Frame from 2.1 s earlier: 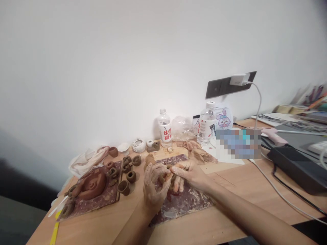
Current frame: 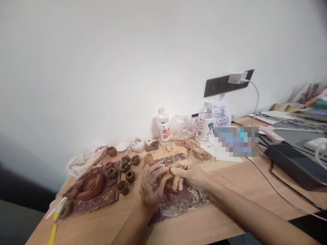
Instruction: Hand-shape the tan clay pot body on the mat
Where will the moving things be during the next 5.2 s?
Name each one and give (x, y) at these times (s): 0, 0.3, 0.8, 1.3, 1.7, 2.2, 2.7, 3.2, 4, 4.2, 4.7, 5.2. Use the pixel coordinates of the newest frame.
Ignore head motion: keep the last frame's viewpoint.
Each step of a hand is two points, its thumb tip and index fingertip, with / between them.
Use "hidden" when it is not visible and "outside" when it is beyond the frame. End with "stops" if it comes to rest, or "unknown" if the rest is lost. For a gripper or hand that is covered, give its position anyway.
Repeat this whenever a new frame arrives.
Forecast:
left hand: (163, 176)/(166, 171) (163, 176)/(165, 170) (163, 176)/(164, 169) (166, 176)/(154, 164) (169, 174)/(145, 159) (166, 175)/(156, 162) (166, 175)/(147, 159) (164, 174)/(139, 161) (163, 175)/(140, 161) (163, 175)/(140, 160) (164, 175)/(149, 161) (164, 175)/(148, 162)
right hand: (170, 170)/(168, 176) (169, 172)/(170, 176) (170, 165)/(170, 178) (172, 164)/(169, 181) (172, 166)/(171, 181) (171, 166)/(170, 178) (169, 170)/(171, 176) (170, 173)/(168, 171) (170, 169)/(170, 178) (169, 173)/(168, 172) (170, 173)/(168, 173) (170, 170)/(167, 170)

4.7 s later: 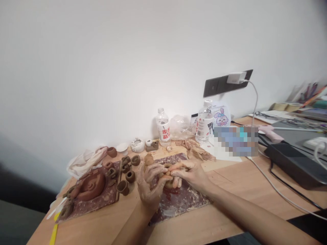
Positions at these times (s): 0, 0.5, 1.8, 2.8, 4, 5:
left hand: (164, 175)/(149, 161) (164, 175)/(148, 162) (165, 176)/(145, 161) (166, 175)/(147, 160) (165, 175)/(142, 161) (142, 160)/(121, 148)
right hand: (170, 173)/(168, 173) (171, 171)/(167, 170) (169, 174)/(170, 177) (171, 169)/(171, 179) (170, 169)/(172, 175) (192, 152)/(192, 154)

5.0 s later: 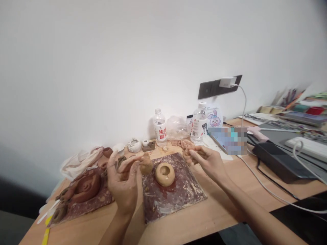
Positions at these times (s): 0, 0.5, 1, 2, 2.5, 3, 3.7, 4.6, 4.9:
small flat brown scraper: hidden hidden hidden hidden hidden hidden hidden (189, 157) (174, 155)
left hand: (140, 158)/(119, 146) (144, 161)/(132, 152) (149, 165)/(137, 154) (158, 160)/(152, 151) (156, 160)/(151, 152) (159, 164)/(153, 154) (162, 166)/(154, 157) (156, 162)/(153, 162) (156, 162)/(155, 162)
right hand: (188, 150)/(188, 152) (173, 176)/(168, 173) (171, 175)/(168, 176) (169, 156)/(176, 166) (169, 155)/(165, 161) (164, 167)/(164, 170) (164, 177)/(153, 167) (192, 159)/(195, 159) (171, 149)/(173, 150)

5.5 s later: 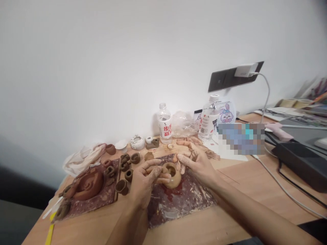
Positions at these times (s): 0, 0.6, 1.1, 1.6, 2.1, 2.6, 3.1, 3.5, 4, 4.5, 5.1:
small flat brown scraper: (181, 165) (188, 169) (178, 172) (178, 174) (179, 173) (178, 172) (178, 173) (180, 171) (187, 160) (180, 157) (178, 159)
left hand: (165, 167)/(160, 163) (171, 172)/(164, 161) (171, 170)/(162, 158) (173, 175)/(162, 159) (172, 175)/(160, 156) (171, 173)/(156, 155) (171, 173)/(155, 154) (171, 172)/(152, 152) (166, 169)/(150, 152) (149, 161)/(153, 148) (147, 159)/(159, 155)
right hand: (178, 154)/(177, 151) (172, 176)/(170, 163) (171, 178)/(168, 168) (171, 180)/(168, 166) (172, 177)/(170, 165) (172, 177)/(171, 165) (173, 177)/(171, 164) (172, 179)/(173, 161) (177, 161)/(182, 150) (178, 158)/(179, 157) (177, 158)/(178, 158)

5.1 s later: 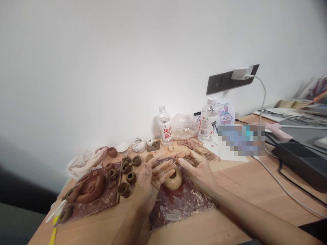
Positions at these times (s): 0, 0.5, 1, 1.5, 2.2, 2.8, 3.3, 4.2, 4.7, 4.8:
small flat brown scraper: (178, 161) (178, 161) (183, 163) (180, 171) (178, 175) stops
left hand: (148, 161)/(160, 157) (149, 161)/(162, 158) (166, 166)/(160, 158) (169, 172)/(159, 157) (172, 175)/(153, 156) (170, 176)/(155, 154) (168, 174)/(154, 154) (172, 176)/(152, 154) (168, 174)/(153, 156) (169, 173)/(154, 156)
right hand: (177, 159)/(178, 160) (177, 160)/(178, 161) (180, 162)/(176, 160) (172, 174)/(169, 168) (170, 179)/(169, 174) (171, 178)/(169, 174) (171, 177)/(169, 171) (170, 181)/(168, 173) stops

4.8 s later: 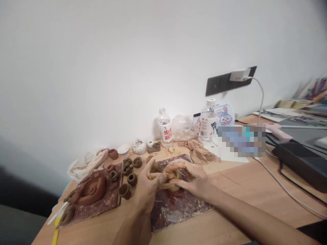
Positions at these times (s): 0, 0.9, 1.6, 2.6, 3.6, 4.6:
small flat brown scraper: (179, 174) (182, 170) (181, 165) (176, 164) stops
left hand: (170, 174)/(155, 157) (170, 173)/(150, 155) (169, 173)/(150, 155) (154, 162)/(157, 154) (143, 165)/(156, 156) (143, 167)/(155, 155)
right hand: (171, 181)/(169, 171) (178, 171)/(173, 168) (183, 163)/(176, 162) (178, 160)/(174, 158) (176, 162)/(172, 162) (177, 163)/(173, 165)

